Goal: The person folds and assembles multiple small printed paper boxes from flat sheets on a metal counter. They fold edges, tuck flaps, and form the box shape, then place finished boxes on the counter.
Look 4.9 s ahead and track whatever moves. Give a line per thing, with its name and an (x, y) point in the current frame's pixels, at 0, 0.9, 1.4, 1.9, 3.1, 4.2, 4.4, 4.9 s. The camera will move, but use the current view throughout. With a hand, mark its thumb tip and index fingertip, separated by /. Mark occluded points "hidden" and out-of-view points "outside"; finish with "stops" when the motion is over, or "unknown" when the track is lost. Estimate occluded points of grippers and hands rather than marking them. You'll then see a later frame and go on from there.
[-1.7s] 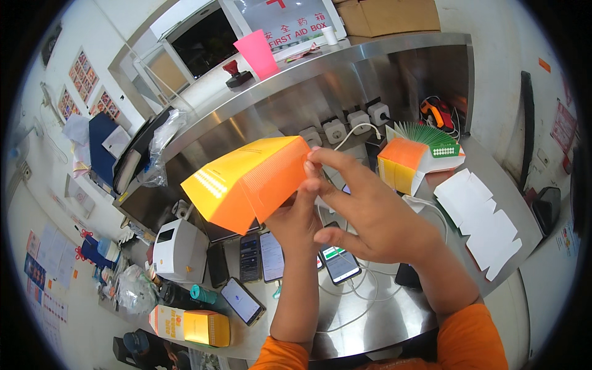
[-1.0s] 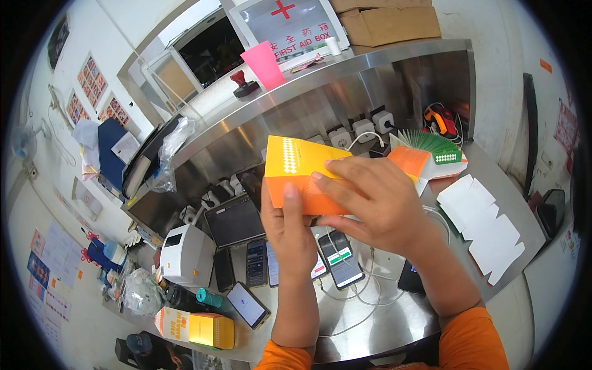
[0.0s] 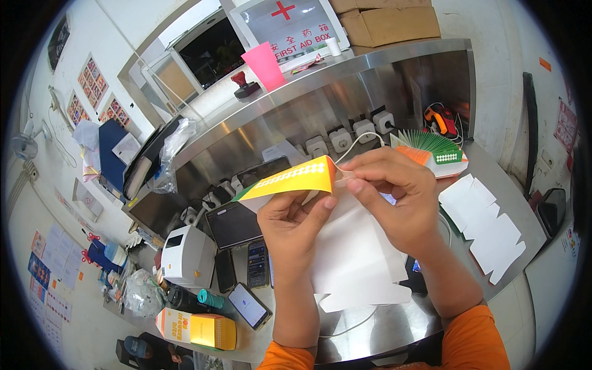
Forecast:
yellow, orange and green printed paper box: (338, 222) (311, 192) (291, 162) (350, 206) (367, 194) (380, 171) (381, 167) (375, 141)
left hand: (332, 202)/(313, 171) (318, 205)/(298, 174) (297, 180)/(291, 163) (291, 185)/(287, 162) (329, 189)/(321, 178) (343, 210)/(336, 195) (346, 214)/(340, 195) (433, 283)/(429, 252)
right hand: (351, 186)/(345, 173) (346, 202)/(338, 190) (332, 214)/(308, 182) (385, 181)/(381, 171) (370, 174)/(373, 164) (351, 208)/(353, 189) (347, 212)/(350, 177) (424, 124)/(414, 111)

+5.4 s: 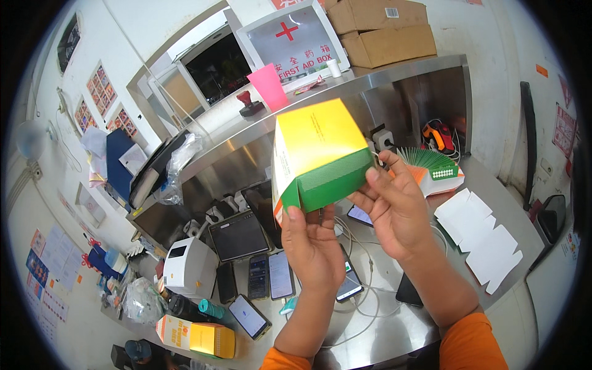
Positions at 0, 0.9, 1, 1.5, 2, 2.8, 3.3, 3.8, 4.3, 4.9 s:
yellow, orange and green printed paper box: (319, 157) (266, 211) (259, 223) (277, 231) (290, 241) (289, 238) (271, 186) (304, 192) (317, 216) (293, 209)
left hand: (283, 211)/(294, 185) (318, 207)/(312, 195) (321, 206)/(317, 194) (323, 203)/(323, 192) (320, 222)/(323, 210) (323, 225)/(324, 213) (316, 194)/(300, 183) (262, 245)/(304, 182) (303, 208)/(296, 202) (330, 222)/(314, 205)
right hand: (374, 170)/(377, 156) (358, 201)/(343, 180) (354, 201)/(345, 182) (344, 202)/(343, 193) (343, 212)/(342, 202) (344, 215)/(339, 203) (329, 238)/(321, 194) (355, 208)/(337, 195) (346, 208)/(333, 190) (336, 219)/(333, 209)

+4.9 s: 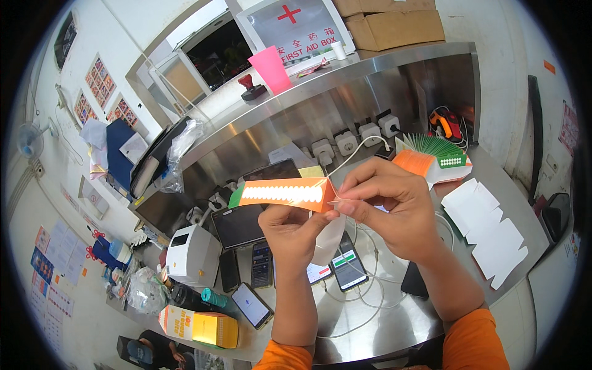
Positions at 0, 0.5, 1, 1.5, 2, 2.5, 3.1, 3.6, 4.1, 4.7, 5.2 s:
yellow, orange and green printed paper box: (296, 196) (297, 197) (294, 197) (292, 197) (295, 198) (294, 196) (319, 186) (353, 227) (333, 192) (388, 175) (382, 178)
left hand: (334, 210)/(318, 192) (341, 214)/(325, 192) (337, 209)/(320, 191) (340, 213)/(321, 194) (340, 214)/(322, 194) (320, 207)/(309, 184) (323, 195)/(326, 186) (301, 205)/(301, 199) (295, 184)/(285, 180) (362, 201)/(357, 184) (356, 205)/(352, 193)
right hand: (341, 207)/(338, 197) (348, 202)/(345, 194) (342, 205)/(339, 198) (348, 202)/(345, 194) (344, 204)/(343, 196) (333, 221)/(331, 197) (336, 205)/(331, 175) (360, 205)/(359, 201) (378, 161)/(382, 162) (397, 175)/(400, 163) (378, 193)/(382, 182)

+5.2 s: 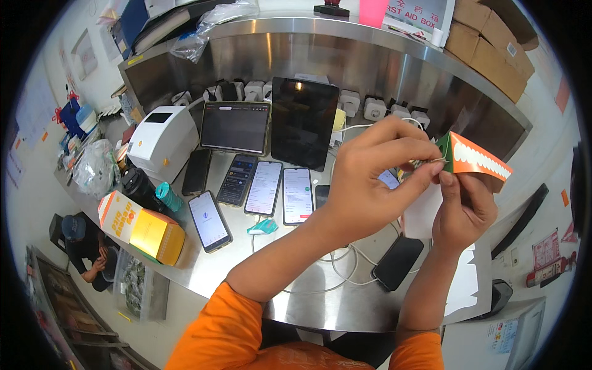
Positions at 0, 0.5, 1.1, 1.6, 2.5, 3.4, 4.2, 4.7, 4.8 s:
yellow, orange and green printed paper box: (458, 162) (455, 161) (367, 180) (358, 185) (426, 167) (464, 224) (122, 223) (145, 223) (144, 226)
left hand: (429, 169)/(435, 157) (427, 190)/(435, 179) (360, 103)/(360, 106) (352, 97)/(326, 91) (415, 161)/(406, 78) (444, 212)/(459, 178) (87, 214)/(88, 175) (126, 212)/(119, 204) (129, 215)/(117, 211)
right hand: (436, 171)/(447, 164) (450, 177)/(439, 162) (452, 197)/(453, 165) (388, 182)/(377, 179) (487, 178)/(466, 150) (513, 175)/(507, 155) (132, 252)/(122, 221) (154, 254)/(146, 227) (152, 256)/(144, 228)

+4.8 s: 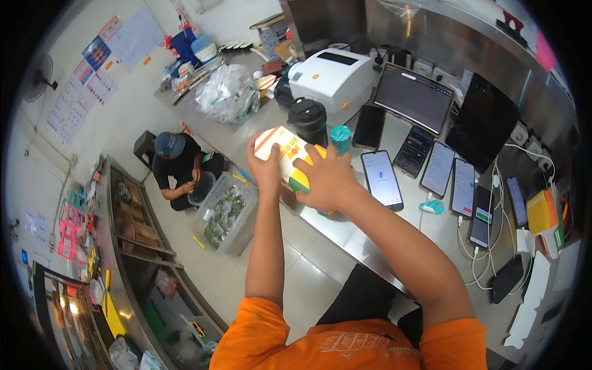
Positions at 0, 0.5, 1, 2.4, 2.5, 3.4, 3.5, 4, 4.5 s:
yellow, orange and green printed paper box: (290, 162) (304, 173) (311, 170) (343, 177) stops
printed paper box blank with white inside: (529, 301) (529, 301) (529, 301) (528, 328) (543, 312) hidden hidden (565, 161) (562, 154)
left hand: (276, 145)/(259, 138) (280, 149)/(290, 144) (315, 149)/(299, 135) (499, 353)/(505, 353) (504, 348)/(518, 341) (562, 211)/(573, 200) (557, 208)/(568, 199) (563, 188)/(567, 175) (562, 178)/(561, 170)
right hand: (301, 198)/(298, 165) (295, 171)/(295, 147) unknown

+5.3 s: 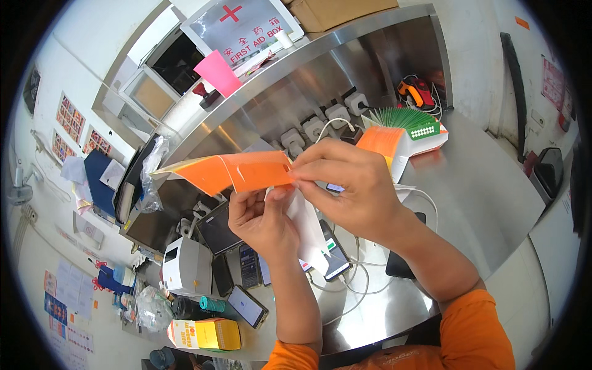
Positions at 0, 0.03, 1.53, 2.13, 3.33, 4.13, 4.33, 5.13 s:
printed paper box blank with white inside: (259, 176) (258, 175) (267, 177) (305, 216) (261, 157) (303, 130) (323, 130) (325, 145)
left hand: (271, 187)/(255, 178) (272, 186)/(254, 177) (247, 180)/(249, 170) (275, 177)/(280, 169) (248, 181)/(250, 169) (314, 188)/(282, 175) (285, 192)/(269, 184) (295, 196)/(281, 188)
right hand: (303, 183)/(295, 173) (303, 185)/(295, 175) (299, 185)/(280, 159) (300, 172)/(293, 162) (288, 207)/(267, 182) (306, 178)/(294, 154) (313, 173)/(305, 153) (307, 196)/(294, 179)

